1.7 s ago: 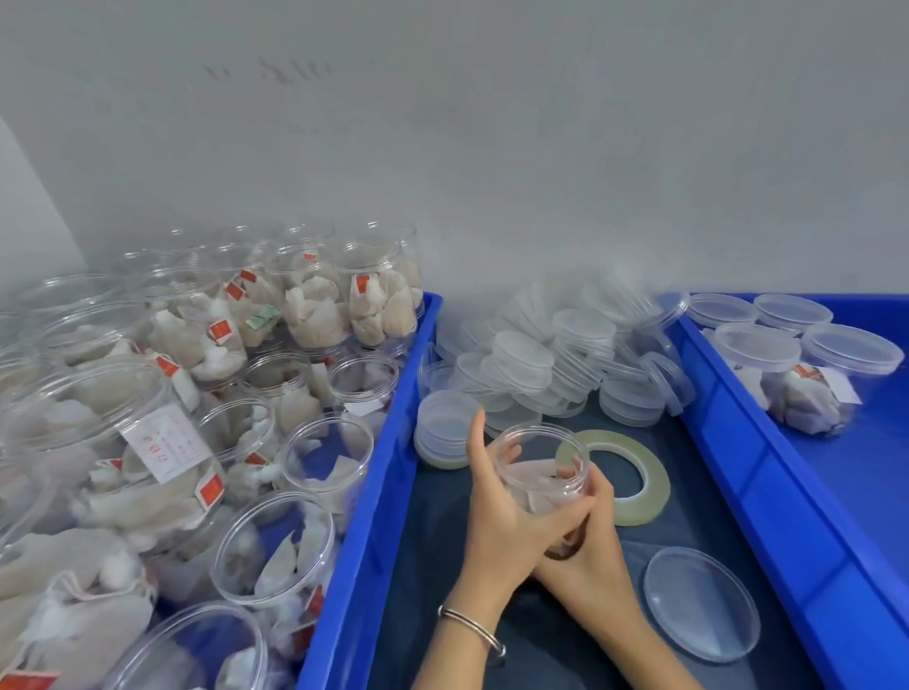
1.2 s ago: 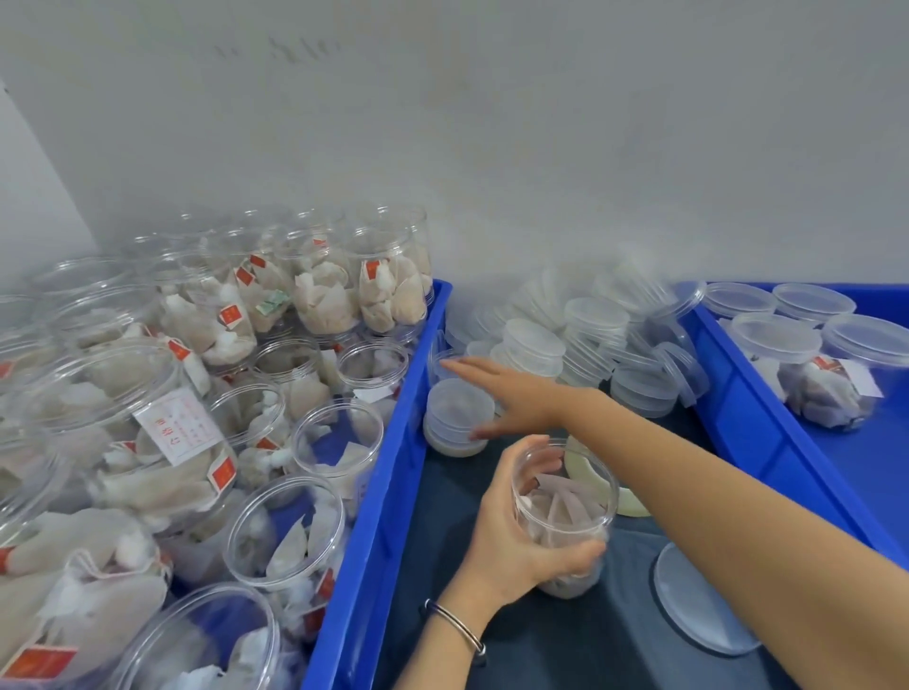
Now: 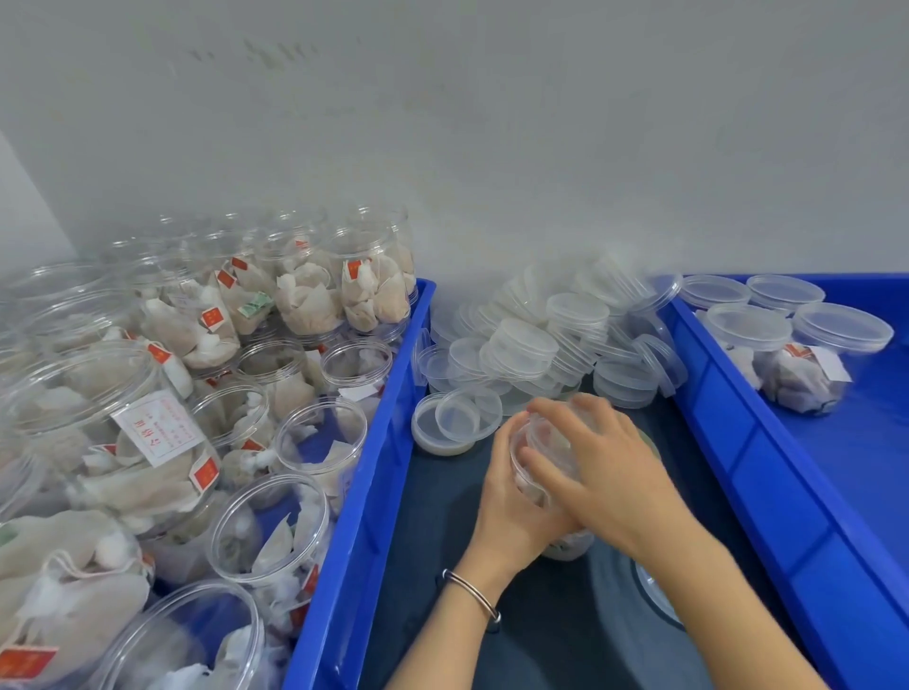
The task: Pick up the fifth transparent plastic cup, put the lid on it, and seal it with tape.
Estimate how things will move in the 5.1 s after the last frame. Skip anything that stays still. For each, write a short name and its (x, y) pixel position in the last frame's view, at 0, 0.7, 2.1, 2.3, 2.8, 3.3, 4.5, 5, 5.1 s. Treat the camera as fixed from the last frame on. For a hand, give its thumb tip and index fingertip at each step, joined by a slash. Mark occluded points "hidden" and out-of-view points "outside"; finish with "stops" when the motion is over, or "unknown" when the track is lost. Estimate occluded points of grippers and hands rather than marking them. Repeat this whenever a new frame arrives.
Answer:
clear plastic cup of tea bags: (554, 498) (563, 517) (561, 462) (576, 468) stops
translucent round plastic lid: (551, 448) (555, 459) (558, 420) (573, 420) stops
yellowish roll of clear tape: (614, 458) (614, 458) (632, 454) (672, 421) (637, 422) (626, 437) (637, 415) stops
left hand: (590, 500)/(549, 422) (597, 514)/(580, 429) (594, 486)/(532, 398) (580, 436)/(486, 365) (638, 423)/(616, 362) (584, 396)/(592, 400) (634, 408)/(619, 379) (656, 408)/(622, 403) (648, 412)/(619, 407)
right hand: (513, 459)/(511, 404) (527, 495)/(496, 460) (601, 487)/(609, 461) (663, 399)/(661, 439) (633, 454)/(618, 414) (628, 479)/(609, 432) (642, 448)/(627, 415) (648, 455)/(625, 422) (652, 459)/(624, 423)

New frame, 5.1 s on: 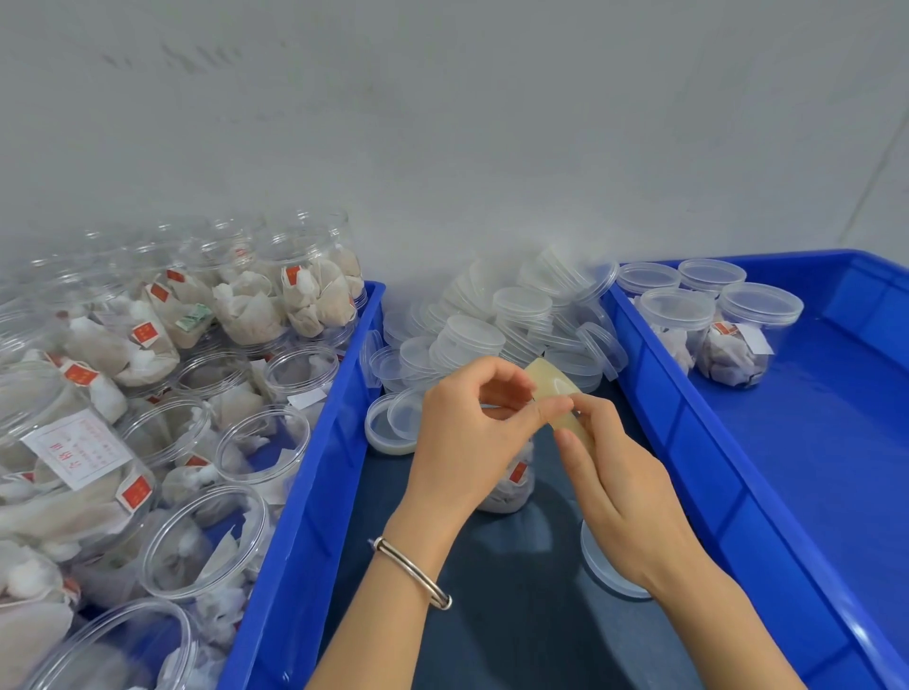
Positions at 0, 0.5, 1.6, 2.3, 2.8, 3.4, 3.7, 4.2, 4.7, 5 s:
clear plastic cup of tea bags: (501, 458) (501, 458) (501, 458) (492, 449) (491, 441) (446, 446) (458, 448) (479, 463) (491, 460) (481, 448)
translucent round plastic lid: (497, 410) (497, 410) (497, 410) (490, 406) (490, 402) (439, 397) (454, 402) (474, 418) (486, 419) (478, 416)
yellowish roll of clear tape: (561, 404) (587, 378) (607, 422) (605, 423) (604, 424) (565, 437) (569, 422) (539, 375) (557, 388) (565, 393)
left hand: (566, 395)/(540, 393) (497, 351)/(491, 365) (464, 452)/(467, 450) (464, 442)/(435, 419) (531, 482)/(476, 399) (484, 447)/(424, 380) (491, 471)/(439, 391) (500, 502)/(464, 405) (501, 497)/(457, 396) (559, 460)/(459, 388)
right hand: (566, 440)/(549, 408) (572, 407)/(567, 328) (539, 443)/(527, 415) (534, 437)/(526, 418) (532, 439)/(522, 412) (547, 439)/(577, 474) (561, 420)/(598, 446) (516, 400)/(544, 404) (527, 409)/(552, 415) (544, 417)/(562, 427)

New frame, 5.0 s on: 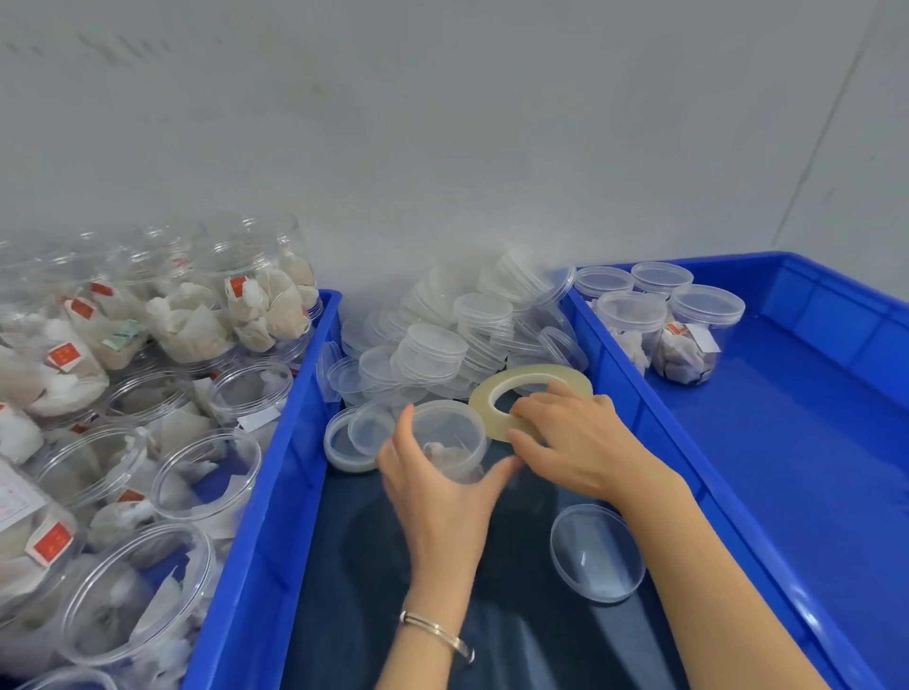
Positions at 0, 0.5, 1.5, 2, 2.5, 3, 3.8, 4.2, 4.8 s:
clear plastic cup of tea bags: (446, 469) (438, 467) (445, 465) (425, 469) (429, 466) (429, 462) (431, 454) (425, 441) (487, 346)
translucent round plastic lid: (442, 435) (428, 423) (443, 425) (421, 423) (423, 421) (423, 418) (427, 409) (421, 397) (471, 323)
yellowish roll of clear tape: (530, 401) (552, 377) (502, 392) (503, 387) (504, 394) (512, 393) (546, 414) (534, 432) (503, 446)
left hand: (526, 470)/(422, 401) (470, 457)/(408, 394) (521, 447)/(438, 385) (449, 469)/(449, 386) (471, 418)/(456, 393) (470, 415)/(458, 391) (473, 410)/(462, 394) (464, 395)/(450, 386) (521, 316)/(506, 300)
right hand: (510, 426)/(528, 435) (534, 415)/(558, 409) (496, 409)/(512, 420) (477, 411)/(502, 399) (471, 407)/(499, 411) (478, 409)/(498, 405) (490, 418)/(518, 422) (498, 442)/(518, 448) (461, 377)/(479, 294)

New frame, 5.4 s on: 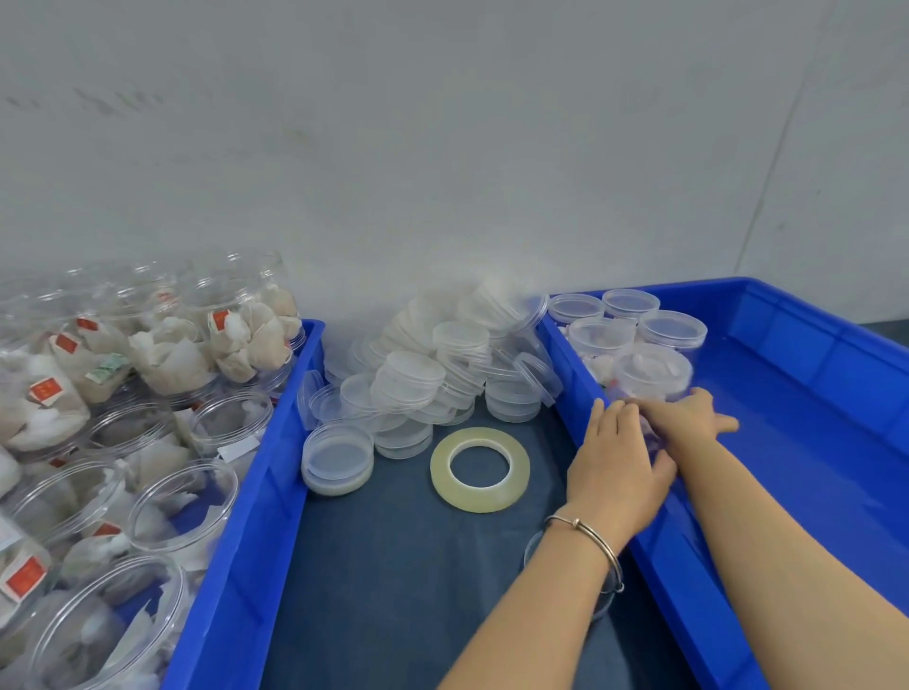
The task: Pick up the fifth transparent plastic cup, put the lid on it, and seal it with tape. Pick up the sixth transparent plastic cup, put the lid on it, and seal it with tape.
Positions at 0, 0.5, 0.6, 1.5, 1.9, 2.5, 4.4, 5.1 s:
clear plastic cup of tea bags with white label: (14, 558) (14, 558) (14, 558) outside (145, 424) (400, 516) (427, 544) (422, 549)
translucent round plastic lid: (571, 572) (571, 572) (571, 572) (571, 572) (571, 572) (571, 572) (406, 498) (409, 502)
left hand: (659, 448)/(636, 408) (534, 417)/(533, 387) (461, 417)/(466, 392) outside (232, 398)/(256, 397) (440, 529)/(413, 463) (453, 546)/(431, 492) (469, 563)/(434, 489)
right hand: (622, 402)/(685, 401) (639, 334)/(650, 299) (535, 326)/(530, 292) (100, 508)/(94, 438) unknown

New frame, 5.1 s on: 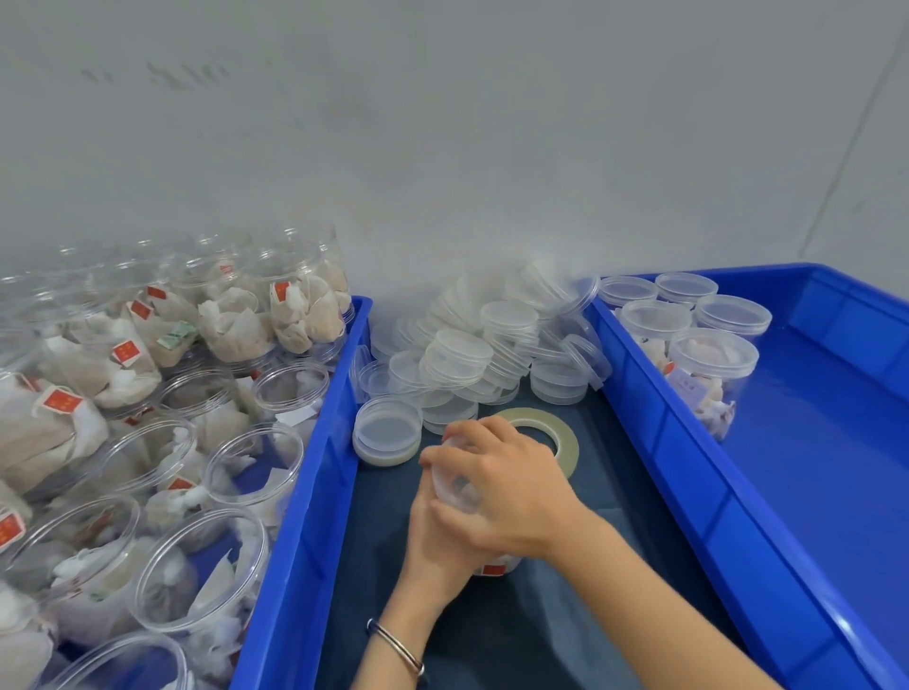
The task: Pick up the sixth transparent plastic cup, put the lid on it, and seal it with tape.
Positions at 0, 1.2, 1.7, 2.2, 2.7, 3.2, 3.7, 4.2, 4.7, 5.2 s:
yellowish roll of clear tape: (530, 444) (513, 353) (498, 370) (508, 362) (522, 341) (611, 405) (620, 474) (609, 475) (604, 469) (585, 473)
clear plastic cup of tea bags with white label: (480, 518) (490, 511) (490, 511) (490, 511) (490, 511) (490, 511) (490, 511) (490, 511) (486, 507) (484, 496)
translucent round plastic lid: (472, 471) (486, 468) (486, 468) (486, 468) (486, 468) (486, 468) (486, 468) (486, 468) (482, 464) (481, 452)
left hand: (522, 535)/(489, 462) (498, 348)/(494, 319) (463, 362)/(467, 353) (468, 350)/(480, 369) (503, 323)/(497, 333) (469, 434)/(459, 448) (468, 527)/(464, 534) (459, 520)/(456, 528) (466, 502)/(436, 458) (530, 501)/(477, 452)
right hand: (426, 501)/(414, 447) (508, 358)/(526, 372) (498, 382)/(515, 388) (512, 373)/(532, 377) (521, 373)/(512, 333) (556, 453)/(553, 363) (549, 513)/(529, 436) (539, 504)/(518, 452) (539, 505)/(504, 445) (550, 508)/(540, 435)

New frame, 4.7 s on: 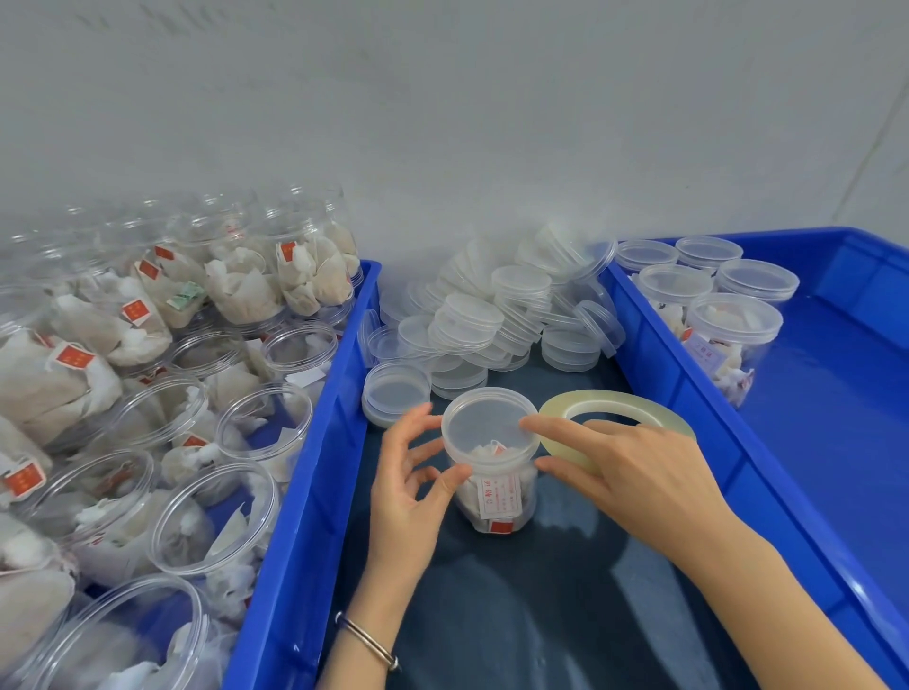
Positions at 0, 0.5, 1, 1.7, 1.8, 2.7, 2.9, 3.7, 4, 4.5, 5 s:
yellowish roll of clear tape: (615, 434) (596, 438) (605, 369) (513, 361) (517, 369) (557, 388) (581, 376) (526, 377) (551, 379) (546, 376) (554, 383)
clear plastic cup of tea bags with white label: (494, 468) (492, 457) (443, 443) (462, 464) (468, 466) (458, 446) (452, 443) (479, 468) (483, 470) (473, 461) (472, 459)
translucent round plastic lid: (490, 425) (489, 414) (436, 400) (456, 422) (463, 424) (452, 403) (445, 400) (478, 424) (479, 424) (467, 416) (467, 415)
left hand: (474, 463)/(444, 419) (539, 464)/(486, 414) (478, 450)/(428, 403) (489, 491)/(451, 416) (493, 494)/(450, 401) (506, 421)/(428, 362) (489, 422)/(423, 360) (492, 472)/(481, 374) (542, 433)/(506, 381) (516, 419)/(513, 402) (519, 413)/(513, 401)
right hand: (547, 466)/(513, 407) (559, 470)/(550, 398) (570, 405)/(611, 413) (490, 389)/(529, 392) (503, 391)/(540, 400) (530, 425)/(575, 430) (557, 409)/(598, 417) (519, 395)/(541, 405) (532, 414)/(557, 412) (524, 406)/(569, 412) (528, 407)/(570, 417)

